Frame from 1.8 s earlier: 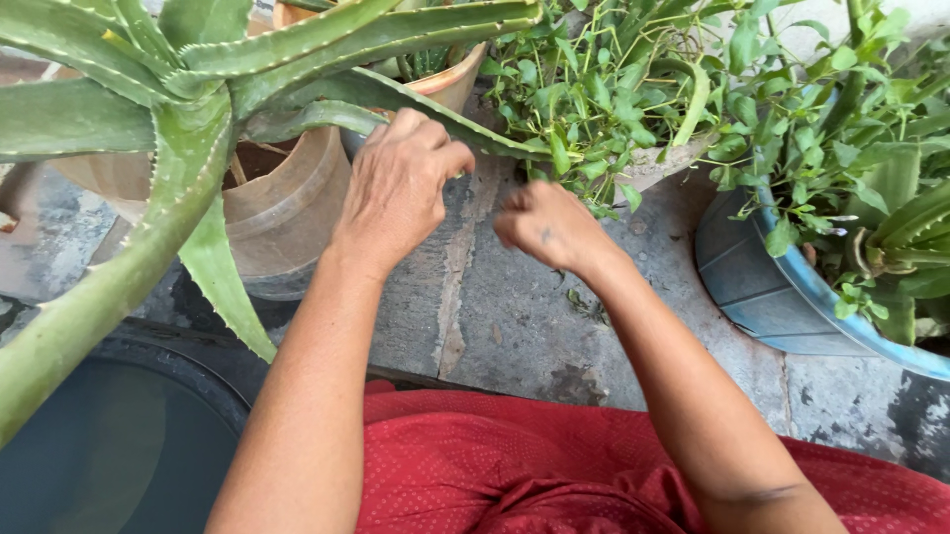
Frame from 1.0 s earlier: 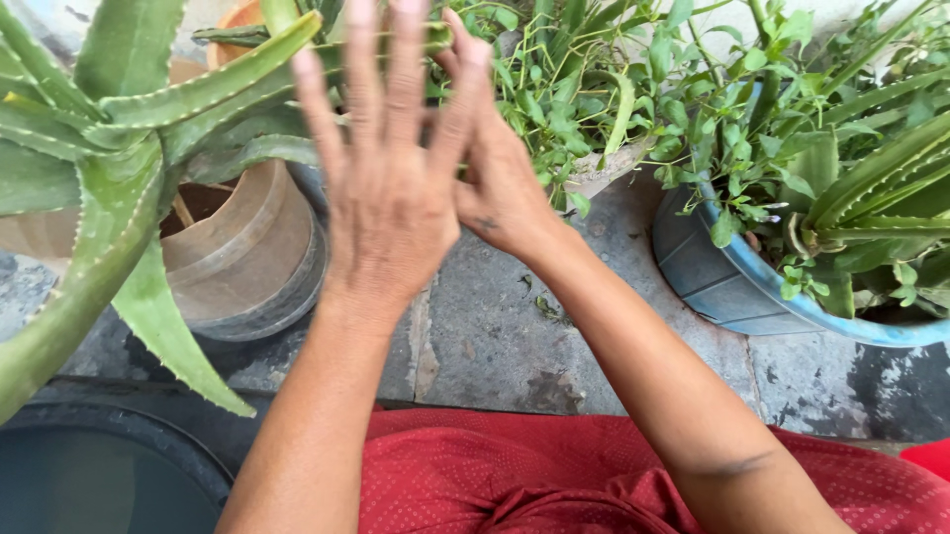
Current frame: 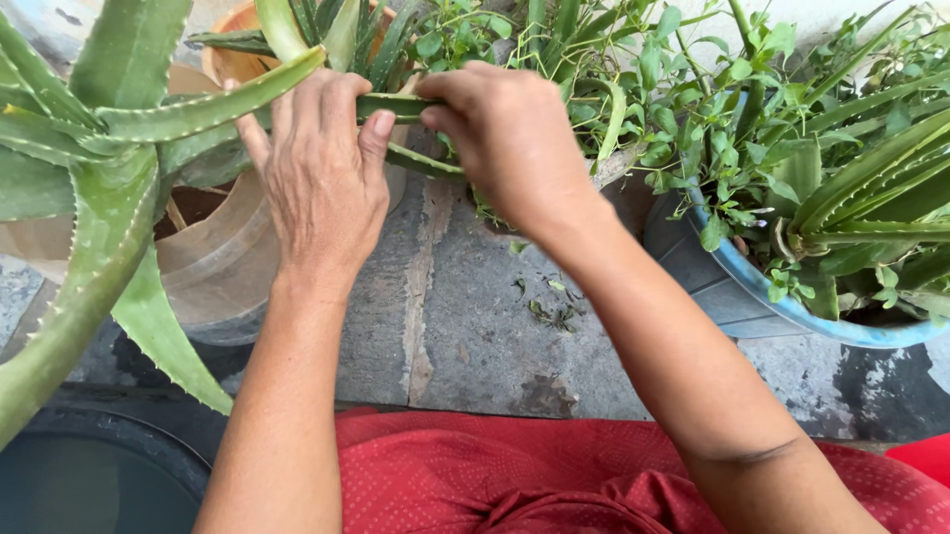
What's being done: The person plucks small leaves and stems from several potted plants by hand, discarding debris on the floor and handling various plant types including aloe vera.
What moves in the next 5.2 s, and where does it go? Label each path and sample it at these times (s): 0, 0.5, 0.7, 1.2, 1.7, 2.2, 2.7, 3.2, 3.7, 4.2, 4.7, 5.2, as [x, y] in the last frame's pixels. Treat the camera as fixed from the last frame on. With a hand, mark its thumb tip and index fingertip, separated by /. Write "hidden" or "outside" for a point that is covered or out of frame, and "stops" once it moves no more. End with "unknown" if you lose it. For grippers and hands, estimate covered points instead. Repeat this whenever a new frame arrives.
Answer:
slender light green aloe leaf: [220, 108] [220, 108] [220, 108] [220, 108] [220, 108] [243, 113] [251, 127] [271, 127] [266, 127] [251, 127] [234, 132] [227, 139]
thick dark green aloe leaf: [282, 113] [301, 128] [304, 127] [317, 123] [308, 78] stops
left hand: [386, 111]/[363, 89] [392, 106]/[400, 108] [394, 107]/[399, 106] [401, 120]/[405, 102] [415, 124]/[383, 51] [368, 103]/[386, 91] [390, 116]/[395, 116] [396, 115]/[405, 113] [401, 115]/[404, 111] [399, 117]/[401, 107] [413, 123]/[420, 125] [400, 117]/[412, 111]
right hand: [429, 112]/[425, 92] [473, 107]/[456, 96] [470, 122]/[458, 99] [473, 141]/[463, 109] [342, 67]/outside [416, 111]/[400, 98] [443, 140]/[442, 122] [472, 125]/[458, 111] [458, 137]/[453, 122] [448, 145]/[444, 132] [445, 155]/[454, 146] [445, 138]/[443, 137]

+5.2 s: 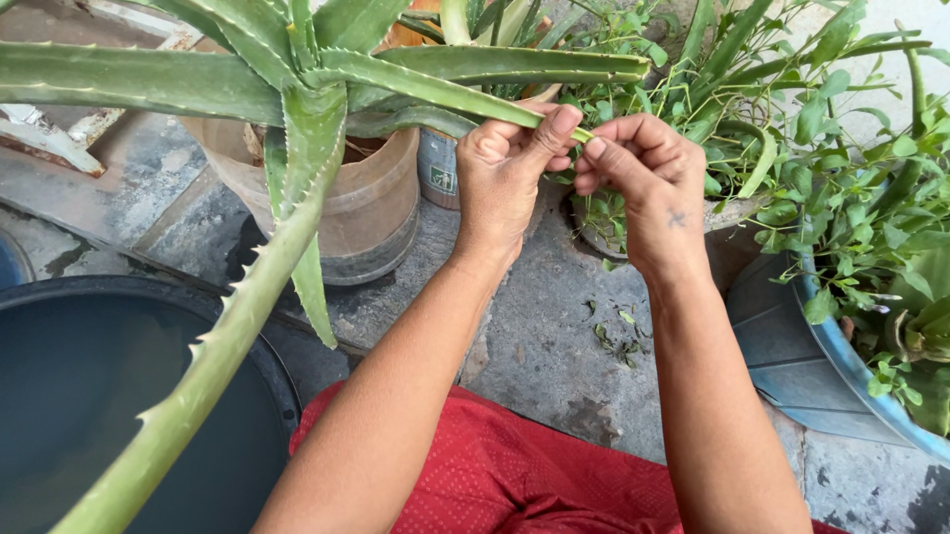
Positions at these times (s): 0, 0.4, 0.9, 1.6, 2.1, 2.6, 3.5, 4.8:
slender light green aloe leaf: [453, 96] [454, 99] [485, 103] [456, 54] stops
bunch of small-leaved green stems: [653, 96] [653, 96] [653, 96] [653, 96] [653, 96] [653, 96] [653, 96] [666, 145]
left hand: [566, 113]/[572, 111] [565, 114]/[572, 108] [565, 114]/[566, 105] [659, 154]/[665, 126] [825, 362]/[819, 376] [656, 353]/[658, 359] [746, 142]/[750, 135] [611, 250]/[570, 196]
right hand: [596, 142]/[592, 141] [604, 131]/[596, 132] [607, 141]/[598, 139] [815, 152]/[821, 106] [729, 195]/[716, 175] [737, 182]/[723, 169] [718, 154]/[710, 127] [731, 180]/[735, 157]

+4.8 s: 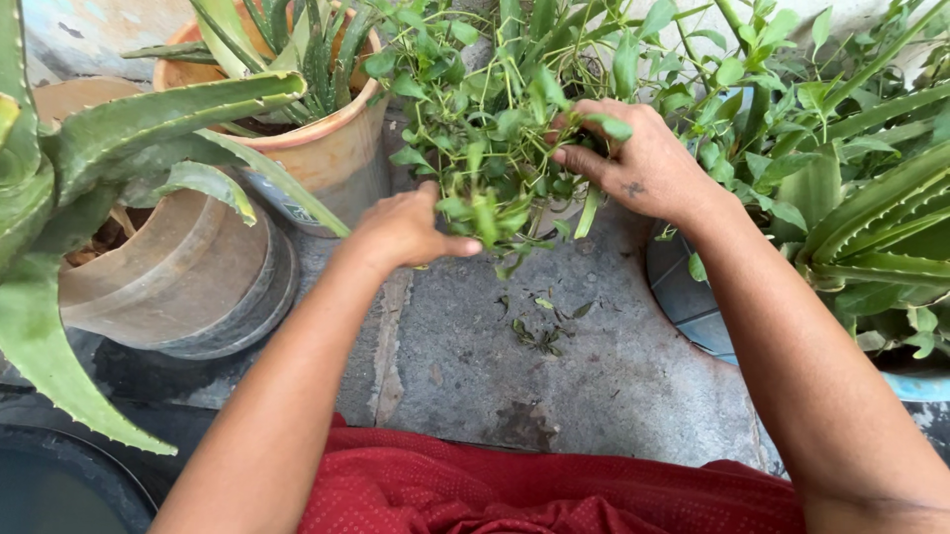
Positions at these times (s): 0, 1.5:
bunch of small-leaved green stems: [482, 133] [479, 82]
left hand: [474, 252]/[426, 201] [405, 134]/[399, 122]
right hand: [553, 159]/[556, 130] [619, 113]/[618, 122]

